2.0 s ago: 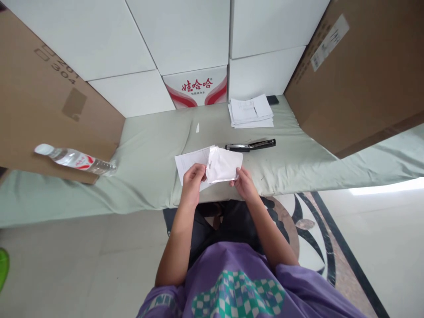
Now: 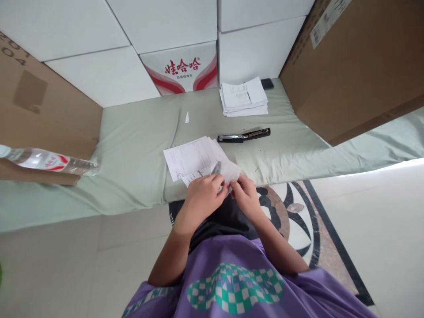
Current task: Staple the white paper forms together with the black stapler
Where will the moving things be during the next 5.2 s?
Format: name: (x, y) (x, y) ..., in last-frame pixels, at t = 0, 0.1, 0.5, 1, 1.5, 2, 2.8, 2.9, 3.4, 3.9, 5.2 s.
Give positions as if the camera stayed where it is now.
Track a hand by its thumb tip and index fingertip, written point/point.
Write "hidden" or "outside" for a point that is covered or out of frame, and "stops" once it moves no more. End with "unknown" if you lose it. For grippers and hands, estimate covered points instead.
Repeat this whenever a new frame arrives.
clear and white bag of staples: (225, 171) (224, 170) (229, 175) (229, 174) (230, 173) (234, 178) (224, 164) (224, 164) (215, 164) (213, 164) (211, 160)
left hand: (225, 184)/(222, 188) (227, 185)/(224, 190) (239, 190)/(236, 194) (234, 184)/(232, 190) (242, 192)/(239, 193) (212, 171)/(216, 168) (202, 156)/(202, 153) (202, 156)/(201, 153) (203, 158)/(197, 155) (199, 159)/(193, 157) (197, 161)/(190, 159)
right hand: (230, 180)/(229, 188) (231, 180)/(230, 188) (242, 185)/(243, 195) (245, 188)/(248, 195) (242, 184)/(242, 191) (242, 181)/(239, 181) (232, 171)/(228, 171) (230, 169)/(227, 169) (224, 171)/(225, 174) (228, 174)/(238, 176) (233, 167)/(232, 166)

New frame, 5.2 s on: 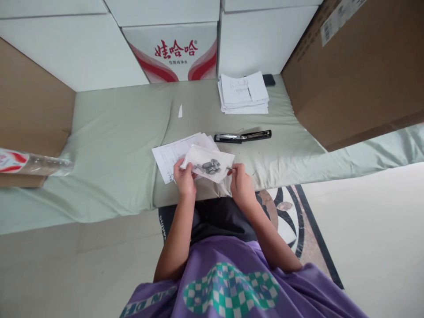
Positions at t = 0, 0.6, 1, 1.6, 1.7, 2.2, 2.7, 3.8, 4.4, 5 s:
clear and white bag of staples: (208, 164) (200, 162) (197, 160) stops
left hand: (191, 163)/(184, 160) (194, 165)/(183, 156) (225, 177)/(228, 167) (221, 176)/(224, 170) (221, 176)/(224, 170) (188, 187)/(186, 180) (184, 190)/(186, 187) stops
right hand: (232, 172)/(230, 171) (232, 171)/(236, 178) (230, 172)/(230, 177) (225, 177)/(225, 177) (224, 176)/(224, 178) (234, 135)/(231, 135) (229, 136)/(227, 138) (228, 141)/(225, 137) (226, 141)/(225, 138) (224, 141)/(221, 138)

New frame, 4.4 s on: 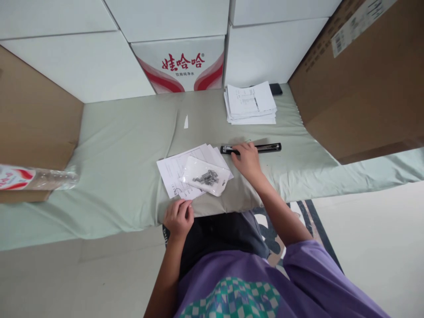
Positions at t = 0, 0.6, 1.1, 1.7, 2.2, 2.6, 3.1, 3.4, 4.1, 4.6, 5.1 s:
clear and white bag of staples: (205, 177) (205, 177) (205, 177) (205, 177) (199, 181) (198, 202) (197, 225) (195, 221) (199, 214) (132, 165) (128, 148)
black stapler: (252, 148) (252, 149) (252, 148) (250, 151) (250, 151) (250, 151) (250, 151) (250, 151) (250, 151) (250, 151) (237, 150)
left hand: (188, 205)/(190, 201) (188, 204)/(191, 201) (188, 205)/(191, 201) (189, 204)/(191, 201) (204, 197)/(205, 188) (194, 202)/(203, 199) (193, 211)/(192, 213) (194, 210)/(193, 210) (197, 207)/(198, 208) (118, 155)/(114, 162) (124, 159)/(108, 157)
right hand: (233, 153)/(231, 149) (231, 153)/(228, 150) (233, 155)/(229, 155) (236, 180)/(229, 175) (218, 185)/(213, 182) (217, 199)/(212, 197) (213, 213)/(214, 212) (210, 211)/(211, 213) (208, 213)/(214, 213) (260, 165)/(264, 157) (247, 149)/(243, 139)

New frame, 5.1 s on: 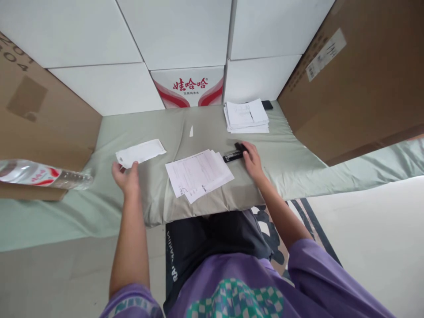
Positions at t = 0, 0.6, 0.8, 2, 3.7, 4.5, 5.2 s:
thin set of white paper forms: (199, 174) (199, 174) (194, 175) (202, 190) (210, 183) (210, 178) (210, 175)
left hand: (136, 162)/(122, 160) (169, 172)/(164, 168) (177, 173)/(167, 164) (188, 185)/(186, 180) (187, 171)/(189, 169) unknown
right hand: (245, 152)/(241, 144) (229, 154)/(227, 154) (229, 153)/(228, 153) (222, 179)/(224, 165) (230, 178)/(227, 167) (230, 146)/(228, 150) (231, 146)/(228, 149)

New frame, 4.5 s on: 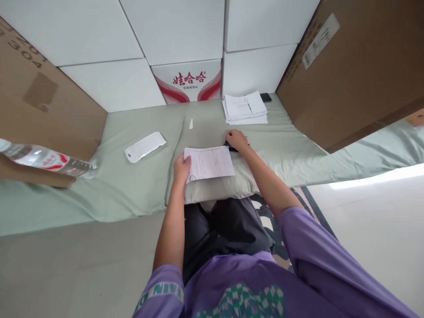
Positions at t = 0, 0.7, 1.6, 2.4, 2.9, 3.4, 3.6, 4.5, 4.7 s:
thin set of white paper forms: (207, 164) (208, 163) (209, 165) (209, 165) (209, 165) (209, 167) (209, 167) (206, 174) (209, 175)

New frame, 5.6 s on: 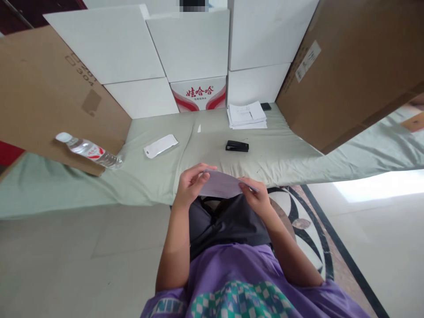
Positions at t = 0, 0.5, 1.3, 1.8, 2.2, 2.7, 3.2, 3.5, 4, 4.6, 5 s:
thin set of white paper forms: (219, 185) (220, 192) (218, 189) (239, 151) (249, 117) (246, 112) (246, 113) (246, 112) (249, 112) (245, 114) (217, 122)
thick stack of white papers: (247, 115) (247, 115) (247, 115) (247, 115) (247, 115) (247, 115) (247, 115) (245, 117) (247, 116) (245, 114) (218, 119)
left hand: (210, 174)/(215, 171) (211, 180)/(215, 181) (210, 170)/(211, 177) (199, 175)/(201, 174) (202, 178)/(203, 177) (202, 177)/(203, 177) (215, 137)/(216, 136) (233, 117)/(228, 116) (240, 117)/(237, 114) (232, 125)/(230, 116) (206, 136)/(199, 131)
right hand: (241, 185)/(233, 184) (241, 193)/(232, 190) (236, 187)/(240, 197) (252, 155)/(253, 163) (261, 124)/(265, 126) (255, 119)/(256, 115) (259, 117)/(263, 115) (259, 119)/(263, 115) (260, 119)/(263, 115) (254, 115)/(257, 112) (233, 121)/(233, 119)

